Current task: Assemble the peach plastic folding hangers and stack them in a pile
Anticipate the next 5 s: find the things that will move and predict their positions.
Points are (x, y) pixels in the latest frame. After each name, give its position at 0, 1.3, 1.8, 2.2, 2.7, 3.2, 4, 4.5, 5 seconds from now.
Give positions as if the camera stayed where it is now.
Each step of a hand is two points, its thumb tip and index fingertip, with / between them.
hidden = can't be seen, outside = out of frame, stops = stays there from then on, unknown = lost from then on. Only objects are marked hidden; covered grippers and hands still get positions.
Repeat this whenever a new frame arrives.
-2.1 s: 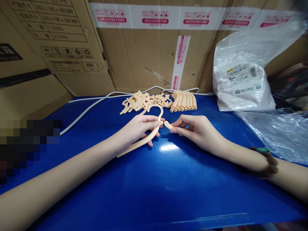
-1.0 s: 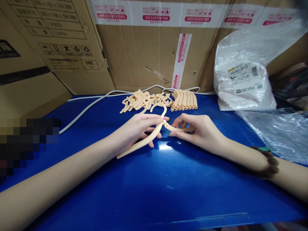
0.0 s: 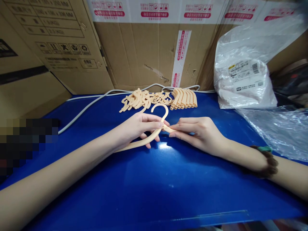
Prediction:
peach folding hanger with hook: (155, 134) (160, 128) (162, 128) (162, 128) (164, 128) (162, 128) (159, 123) (162, 126) (166, 135)
peach curved hanger arm: (176, 132) (173, 130) (173, 130) (172, 130) (173, 132) (175, 130) (175, 107) (171, 110) (167, 112)
left hand: (166, 126)/(170, 127) (165, 135)/(164, 134) (165, 138)/(162, 137) (165, 138)/(161, 138) (168, 136)/(162, 135) (165, 132)/(161, 129) (164, 126)/(158, 127) (166, 131)/(161, 130) (170, 141)/(162, 135)
right hand: (173, 135)/(169, 134) (174, 133)/(172, 135) (172, 133)/(172, 134) (172, 133)/(171, 135) (172, 137)/(169, 137) (174, 130)/(173, 133) (176, 126)/(166, 119) (174, 128)/(166, 121) (176, 126)/(169, 127)

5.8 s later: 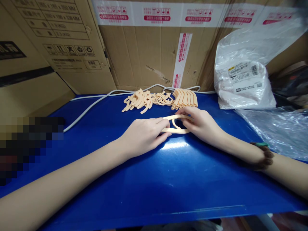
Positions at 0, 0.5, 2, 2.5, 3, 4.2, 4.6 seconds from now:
peach folding hanger with hook: (175, 129) (175, 129) (172, 130) (172, 128) (172, 128) (182, 121) (184, 119)
peach curved hanger arm: (175, 117) (175, 117) (169, 118) (172, 117) (172, 117) (190, 106) (195, 101)
left hand: (169, 133)/(166, 130) (167, 132)/(167, 131) (152, 110)/(151, 109) (140, 102)/(133, 103) (137, 102)/(132, 106) (154, 111)/(156, 114) (147, 110)/(147, 113)
right hand: (185, 121)/(178, 118) (184, 119)/(178, 118) (176, 126)/(172, 127) (174, 132)/(170, 131) (175, 130)/(170, 131) (177, 124)/(179, 125) (180, 122)/(183, 123)

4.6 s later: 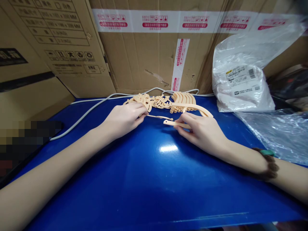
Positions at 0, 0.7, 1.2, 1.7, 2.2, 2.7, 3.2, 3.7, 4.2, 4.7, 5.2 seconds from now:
peach curved hanger arm: (192, 106) (187, 114) (186, 114) (186, 114) (187, 111) (184, 114) (184, 115) (180, 116) (180, 114) (180, 115) (182, 112)
small peach hanger clip: (158, 117) (151, 120) (158, 126) (158, 127) (153, 126) (153, 125) (155, 124) (156, 126) (159, 119) (158, 123) (158, 126)
left hand: (144, 115)/(145, 117) (139, 114)/(142, 115) (162, 131)/(163, 124) (158, 128)/(156, 130) (156, 128)/(153, 128) (155, 127)/(150, 129) (155, 127)/(149, 131) (155, 126)/(149, 133) (159, 125)/(156, 127) (157, 124)/(149, 134) (157, 126)/(148, 136)
right hand: (177, 127)/(181, 128) (176, 133)/(179, 133) (176, 131)/(176, 128) (172, 134)/(170, 131) (173, 134)/(164, 128) (171, 135)/(163, 130) (174, 135)/(164, 129) (170, 138)/(163, 131) (170, 139)/(174, 137) (169, 137)/(176, 136) (170, 134)/(172, 133)

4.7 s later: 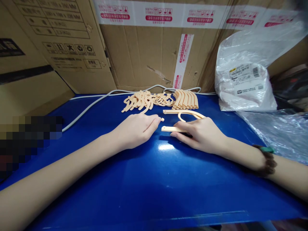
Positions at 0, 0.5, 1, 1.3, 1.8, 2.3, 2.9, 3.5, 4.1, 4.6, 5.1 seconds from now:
small peach hanger clip: (161, 120) (161, 123) (159, 126) (159, 126) (160, 126) (161, 125) (162, 125) (159, 129) (157, 130) stops
left hand: (160, 120)/(152, 131) (160, 123)/(151, 132) (165, 136)/(153, 134) (166, 136)/(152, 130) (167, 132)/(153, 132) (166, 132)/(151, 126) (168, 131)/(150, 128) (165, 131)/(152, 131) (163, 132)/(149, 133) stops
right hand: (173, 134)/(179, 134) (174, 131)/(175, 130) (175, 133)/(175, 131) (174, 133)/(179, 135) (174, 132)/(179, 134) (173, 132)/(183, 137) (173, 132)/(185, 136) (173, 134)/(181, 136) stops

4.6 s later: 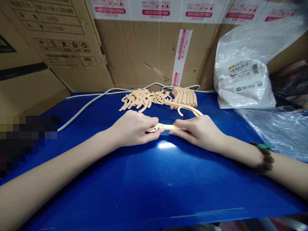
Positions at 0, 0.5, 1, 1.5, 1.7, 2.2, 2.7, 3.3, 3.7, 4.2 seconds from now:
peach folding hanger with hook: (179, 125) (178, 125) (177, 126) (175, 128) (175, 128) (176, 127) (177, 125) (175, 132) (174, 136) (173, 136)
peach curved hanger arm: (185, 107) (183, 107) (183, 108) (177, 110) (177, 110) (183, 108) (176, 109) (174, 116) (174, 116) (177, 114)
small peach hanger clip: (154, 128) (153, 129) (154, 129) (153, 133) (153, 133) (156, 131) (152, 128) (148, 135) (148, 137) (148, 134)
left hand: (160, 130)/(146, 132) (160, 131)/(146, 134) (160, 130)/(146, 133) (156, 135)/(147, 138) (156, 135)/(147, 137) (161, 133)/(153, 133) (158, 131)/(147, 134) (151, 140)/(144, 140) (144, 141)/(148, 143) (147, 135)/(154, 139)
right hand: (171, 132)/(181, 135) (170, 133)/(180, 135) (170, 132)/(180, 135) (171, 136)/(177, 136) (171, 136)/(177, 136) (171, 134)/(180, 135) (188, 114)/(188, 112) (184, 125)/(177, 124) stops

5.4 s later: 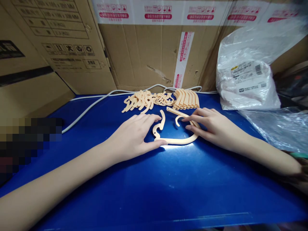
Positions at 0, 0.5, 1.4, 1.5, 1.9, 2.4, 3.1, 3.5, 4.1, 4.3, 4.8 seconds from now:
peach folding hanger with hook: (178, 139) (179, 141) (179, 141) (179, 141) (181, 140) (176, 137) (166, 142) (156, 142) (152, 136) stops
peach curved hanger arm: (184, 116) (185, 115) (186, 112) (186, 112) (183, 113) (177, 120) (173, 128) (170, 140) (163, 147) (161, 148) (160, 149)
small peach hanger clip: (159, 126) (165, 128) (173, 134) (174, 135) (177, 138) (164, 132) (160, 126) (162, 129) stops
left hand: (167, 142)/(161, 122) (168, 148)/(168, 131) (164, 147)/(172, 139) (164, 147)/(173, 140) (162, 146)/(173, 143) (156, 134)/(168, 129) (159, 132)/(160, 120) (158, 136)/(163, 126) (153, 118)/(151, 116) (145, 106)/(137, 109) (142, 106)/(138, 110)
right hand: (187, 127)/(182, 123) (187, 128)/(183, 123) (187, 126)/(187, 124) (187, 126)/(186, 124) (186, 127)/(183, 124) (186, 132)/(178, 128) (182, 157)/(172, 141) (177, 170)/(165, 150) (182, 141)/(176, 139) (181, 145)/(176, 145) (179, 146)/(174, 146)

